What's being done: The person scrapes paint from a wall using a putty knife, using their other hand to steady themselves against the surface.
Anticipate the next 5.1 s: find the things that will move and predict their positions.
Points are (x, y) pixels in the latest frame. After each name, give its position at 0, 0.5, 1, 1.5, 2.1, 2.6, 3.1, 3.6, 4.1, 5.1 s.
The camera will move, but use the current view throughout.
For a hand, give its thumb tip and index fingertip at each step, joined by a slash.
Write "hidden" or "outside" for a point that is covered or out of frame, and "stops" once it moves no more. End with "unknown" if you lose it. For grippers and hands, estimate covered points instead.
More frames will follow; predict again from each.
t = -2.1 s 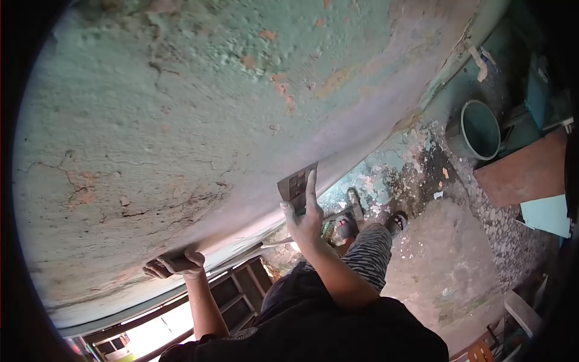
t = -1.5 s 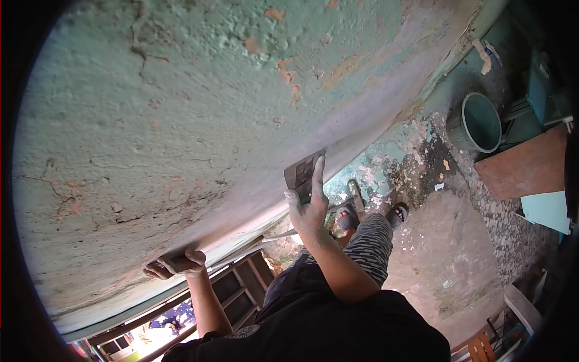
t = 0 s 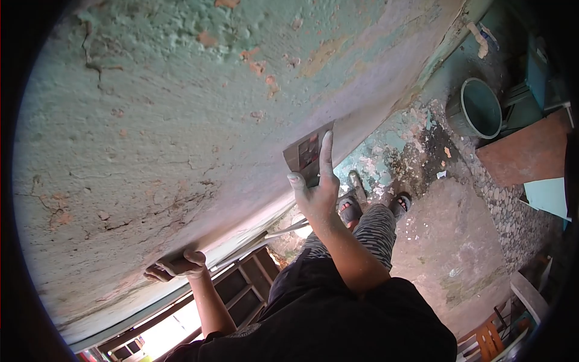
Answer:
wide metal putty knife: (308, 156) (309, 152) (310, 169) (314, 156) (302, 171) (312, 159) (307, 162) (310, 158) (313, 155) (317, 157)
right hand: (291, 175)/(327, 138) (287, 173)/(331, 128) (291, 182)/(330, 140) (292, 171)/(330, 134) (283, 187)/(322, 145) (289, 179)/(330, 141) (287, 177)/(330, 143) (289, 174)/(329, 138) (291, 173)/(332, 136) (299, 170)/(337, 137)

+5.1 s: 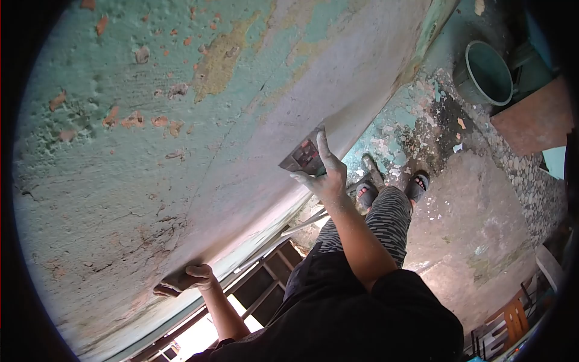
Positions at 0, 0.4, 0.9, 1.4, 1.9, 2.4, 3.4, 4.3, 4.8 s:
wide metal putty knife: (305, 157) (303, 153) (298, 127) (299, 92) (320, 4) (344, 15) outside (335, 32) (335, 34)
left hand: (187, 268)/(159, 284) (188, 266)/(161, 284) (185, 268)/(159, 282) (192, 265)/(165, 276) (166, 311)/(143, 309) (118, 292)/(95, 290) (126, 289)/(97, 291) (125, 283)/(95, 290) (125, 282)/(98, 288)
right hand: (289, 173)/(323, 131) (289, 173)/(318, 128) (271, 163)/(319, 86) (282, 134)/(318, 31) (297, 67)/outside (350, 56)/outside (307, 44)/outside (348, 30)/(368, 3) (353, 31)/(369, 2)

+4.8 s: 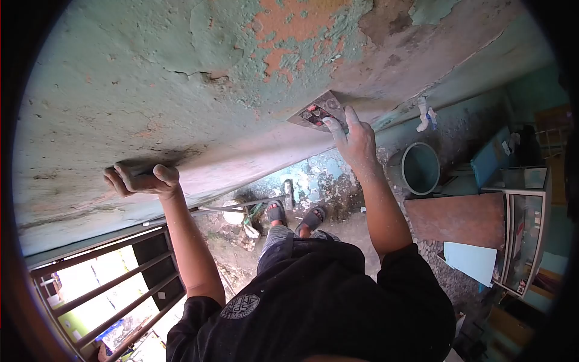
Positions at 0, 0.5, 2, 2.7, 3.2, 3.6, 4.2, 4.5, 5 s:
wide metal putty knife: (319, 115) (320, 114) (320, 131) (313, 122) (309, 125) (304, 124) (307, 120) stops
left hand: (157, 167)/(114, 164) (155, 170)/(115, 162) (159, 169)/(116, 164) (159, 167)/(114, 164) (159, 168)/(114, 164) (158, 168)/(114, 163) (160, 168)/(114, 164) (161, 164)/(115, 164) (135, 152)/(89, 162)
right hand: (326, 121)/(344, 108) (328, 122)/(344, 112) (328, 135)/(342, 126) (316, 125)/(330, 122) (311, 131)/(320, 130) (306, 123)/(314, 122) (310, 122)/(320, 120) (311, 121)/(319, 121) (308, 123)/(314, 120)

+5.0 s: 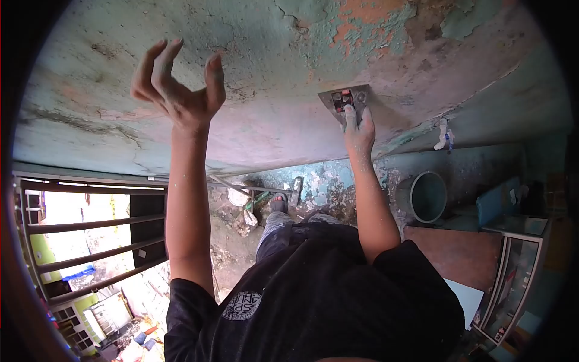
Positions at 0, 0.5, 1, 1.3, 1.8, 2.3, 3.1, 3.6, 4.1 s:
wide metal putty knife: (346, 102) (347, 97) (349, 96) (353, 96) (360, 88) (370, 84) (336, 122) (321, 106) (329, 119)
left hand: (218, 50)/(177, 37) (259, 9)/outside (260, 11)/outside (258, 15)/outside (269, 16)/outside (271, 17)/outside (261, 19)/outside (234, 51)/(215, 22) (264, 73)/(250, 49)
right hand: (346, 105)/(350, 106) (350, 101)/(358, 106) (351, 95)/(358, 98) (354, 99)/(360, 106) (366, 97)/(381, 93) (377, 91)/(393, 82) (340, 136)/(340, 136) (323, 113)/(333, 107) (330, 122)/(342, 121)

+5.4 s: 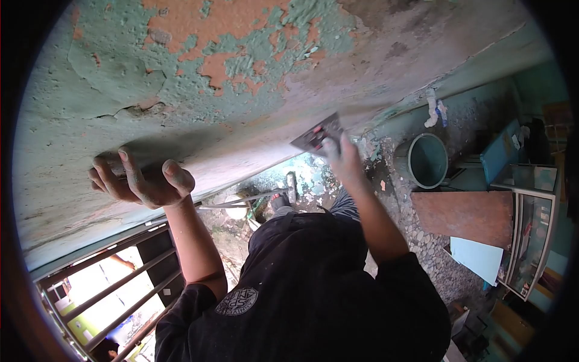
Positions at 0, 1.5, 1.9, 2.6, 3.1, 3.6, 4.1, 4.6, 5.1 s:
wide metal putty knife: (318, 137) (288, 138) (285, 140) (265, 146) (270, 142) (297, 145) (275, 144) stops
left hand: (168, 165)/(121, 145) (168, 176)/(122, 140) (169, 180)/(121, 144) (170, 185)/(123, 144) (169, 188)/(123, 144) (171, 183)/(124, 143) (141, 204)/(107, 198) (165, 169)/(102, 185) (161, 166)/(97, 183)
right hand: (324, 140)/(329, 134) (290, 140)/(295, 135) (288, 143)/(293, 138) (268, 148)/(273, 143) (271, 146)/(277, 139) (299, 165)/(302, 146) (260, 159)/(276, 132) (262, 157)/(281, 131) (261, 156)/(279, 129)

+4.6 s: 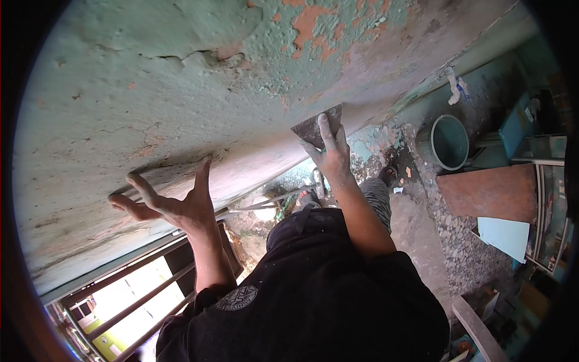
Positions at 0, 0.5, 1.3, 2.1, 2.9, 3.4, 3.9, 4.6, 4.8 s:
wide metal putty knife: (318, 128) (319, 126) (333, 118) (350, 108) (359, 99) (357, 106) (361, 98) (356, 94) (367, 104)
left hand: (207, 160)/(136, 177) (202, 157)/(128, 175) (201, 157)/(129, 176) (203, 159)/(124, 182) (199, 157)/(127, 173) (203, 156)/(128, 175) (204, 156)/(127, 171) (203, 159)/(132, 186) unknown
right hand: (302, 145)/(322, 116) (303, 143)/(322, 113) (312, 136)/(338, 103) (326, 125)/(356, 94) (335, 117)/(368, 86) (338, 121)/(363, 90) (340, 112)/(370, 82) (341, 116)/(366, 80) (352, 120)/(372, 89)

